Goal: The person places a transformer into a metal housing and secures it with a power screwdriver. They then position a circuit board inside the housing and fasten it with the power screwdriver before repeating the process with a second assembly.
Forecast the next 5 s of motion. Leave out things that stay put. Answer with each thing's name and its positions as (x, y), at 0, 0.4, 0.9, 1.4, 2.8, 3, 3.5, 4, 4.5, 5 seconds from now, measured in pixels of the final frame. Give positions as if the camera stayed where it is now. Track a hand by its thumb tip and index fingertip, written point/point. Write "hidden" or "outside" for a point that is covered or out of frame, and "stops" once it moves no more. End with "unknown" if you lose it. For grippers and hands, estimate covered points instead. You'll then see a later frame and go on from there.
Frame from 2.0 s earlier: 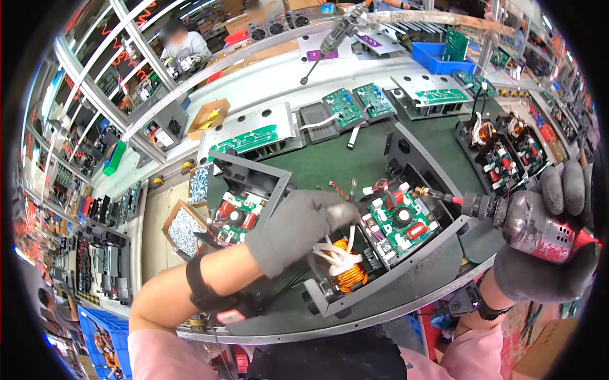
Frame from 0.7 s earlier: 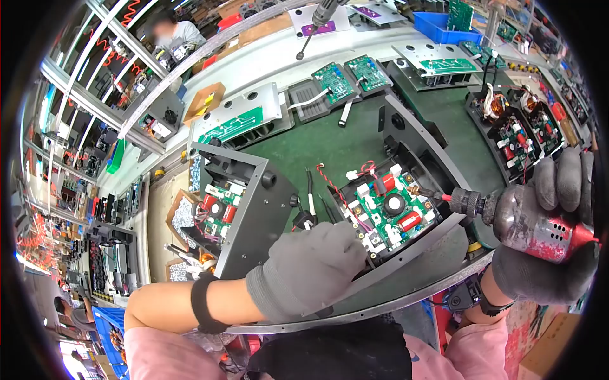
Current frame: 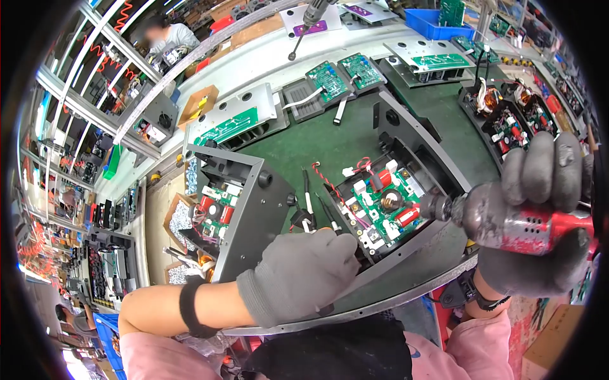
red pneumatic screwdriver: (516, 222) (455, 228) (363, 229) (340, 257) (485, 240) (487, 201) (423, 149) (368, 125) (334, 119) (321, 105)
left hand: (345, 267)/(337, 265) (343, 265)/(337, 264) (320, 262)/(322, 242) (300, 185)/(319, 189) (301, 198)/(301, 203) (312, 223)/(306, 215) (329, 225)/(317, 218) (339, 217)/(327, 212) (344, 219)/(348, 196) (265, 163)/(285, 164)
right hand: (574, 274)/(577, 203) (465, 240)/(465, 167) (303, 252)/(334, 186) (301, 281)/(322, 161) unknown

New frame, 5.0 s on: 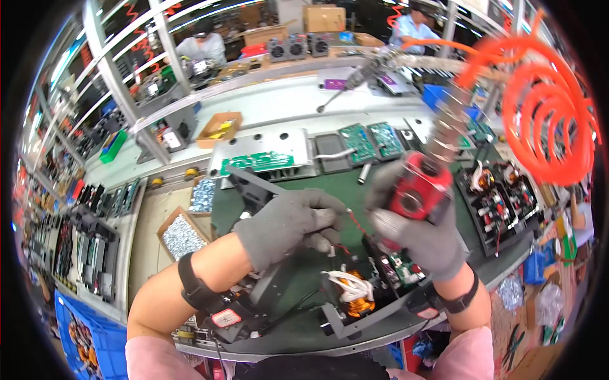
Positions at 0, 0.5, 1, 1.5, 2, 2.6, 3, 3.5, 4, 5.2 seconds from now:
red pneumatic screwdriver: (417, 190) (253, 282) (129, 249) (181, 205) (289, 191) (193, 229) (171, 234) (204, 217) (231, 208) (208, 216)
left hand: (331, 211)/(339, 215) (263, 213)/(281, 230) (181, 203)/(211, 234) (184, 276)/(189, 266) (224, 297)/(221, 296) (226, 293)/(221, 289) (233, 296)/(228, 291) (232, 305)/(232, 295) (228, 302)/(225, 292) (227, 301)/(228, 292)
right hand: (379, 221)/(384, 182) (226, 317)/(303, 118) (93, 269)/(105, 176) (135, 191)/(179, 129) (268, 199)/(282, 131) (182, 237)/(188, 154) (166, 242)/(162, 170) (187, 227)/(200, 192) (215, 199)/(225, 182) (194, 210)/(195, 189)

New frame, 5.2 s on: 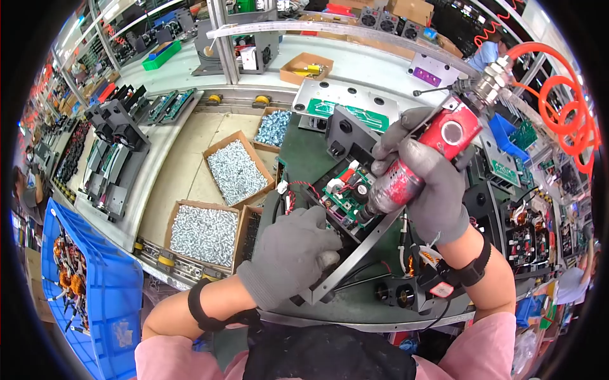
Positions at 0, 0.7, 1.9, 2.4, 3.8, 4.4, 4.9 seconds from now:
red pneumatic screwdriver: (423, 160) (389, 181) (460, 122) (445, 141) (450, 140) (455, 128) (455, 130)
left hand: (332, 257)/(337, 247) (332, 254)/(336, 246) (323, 147)/(338, 160) (320, 150)/(338, 174) (297, 198)/(310, 206) (289, 190)/(307, 200) (305, 209)/(301, 210)
right hand: (410, 146)/(404, 123) (337, 206)/(345, 184) (484, 115)/(468, 50) (447, 141)/(456, 64) (486, 124)/(460, 70) (487, 123)/(469, 66) (494, 122)/(468, 62)

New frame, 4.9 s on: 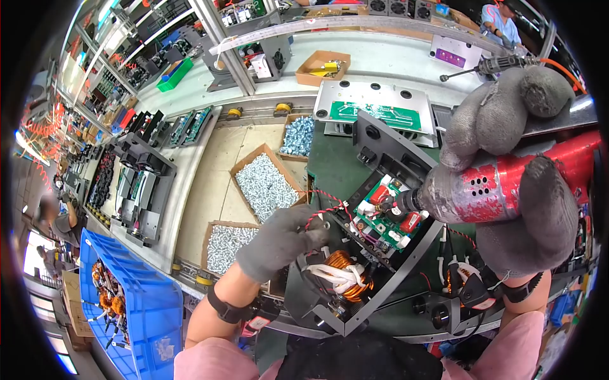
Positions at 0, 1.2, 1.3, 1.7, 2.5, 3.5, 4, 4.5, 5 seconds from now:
red pneumatic screwdriver: (500, 188) (377, 153) (362, 161) (391, 184) hidden hidden hidden hidden hidden
gray metal housing with circuit board and copper coil: (473, 283) (473, 283) (473, 283) (473, 283) (473, 283) (515, 273) (540, 248) (522, 263) (519, 256)
gray metal housing with circuit board and copper coil: (374, 237) (374, 237) (374, 237) (374, 237) (397, 241) (365, 225) (385, 173) (373, 235) (366, 237)
left hand: (330, 236)/(327, 237) (356, 233)/(360, 236) (355, 229)/(362, 231) (356, 238)/(362, 240) (317, 260)/(311, 227) (340, 200)/(338, 188) (336, 212)/(344, 165) (354, 273)/(361, 236) (350, 270)/(362, 233)
right hand: (556, 187)/(515, 67) (330, 192)/(331, 160) (319, 204)/(319, 169) (348, 217)/(338, 161) (514, 336)/(528, 328) (541, 192)/(540, 181) (582, 206)/(583, 190) (571, 236)/(569, 230) (551, 264)/(554, 262)

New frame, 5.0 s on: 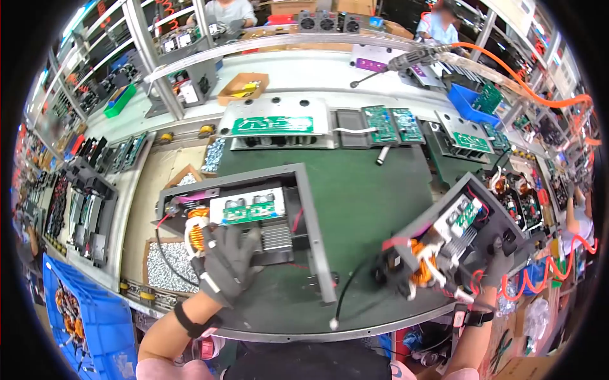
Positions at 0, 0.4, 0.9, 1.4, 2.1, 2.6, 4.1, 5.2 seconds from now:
gray metal housing with circuit board and copper coil: (455, 237) (447, 196) (418, 205) (418, 205) (418, 205) (418, 205) (418, 205) (441, 206)
gray metal housing with circuit board and copper coil: (249, 228) (254, 233) (242, 237) (256, 236) (276, 233) (269, 240) (293, 236) (286, 236)
left hand: (258, 267)/(256, 229) (269, 276)/(273, 251) (161, 247)/(153, 228) (185, 237)/(181, 203) (202, 233)/(195, 198) (208, 232)/(197, 208) (220, 229)/(221, 218) (186, 244)/(218, 213)
right hand: (496, 238)/(501, 236) (487, 236)/(497, 235) (335, 296)/(343, 266) (354, 257)/(352, 236) (218, 214)/(218, 206) (220, 215)/(212, 206) (217, 264)/(209, 248) (448, 205)/(450, 187)

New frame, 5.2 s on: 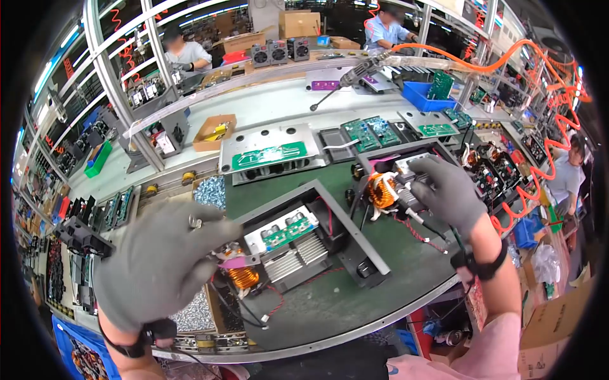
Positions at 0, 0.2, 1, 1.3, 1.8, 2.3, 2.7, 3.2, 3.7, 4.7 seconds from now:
gray metal housing with circuit board and copper coil: (409, 190) (406, 183) (411, 179) (410, 178) (409, 177) (385, 182) (330, 192) stops
left hand: (208, 262)/(232, 230) (345, 148)/(352, 141) (373, 169)/(373, 148) (374, 179)/(374, 166) (379, 175)/(378, 171) (418, 161)/(417, 128) (170, 213)/(167, 207) (205, 205)/(206, 198) (166, 191)/(171, 189) (238, 276)/(225, 264)
right hand: (415, 187)/(412, 172) (406, 166)/(402, 161) (386, 164)/(381, 157) (406, 189)/(394, 181) (413, 144)/(411, 146) (510, 190)/(517, 174) (475, 176)/(479, 155) (488, 157)/(480, 124) (523, 232)/(505, 171) (201, 297)/(210, 242)

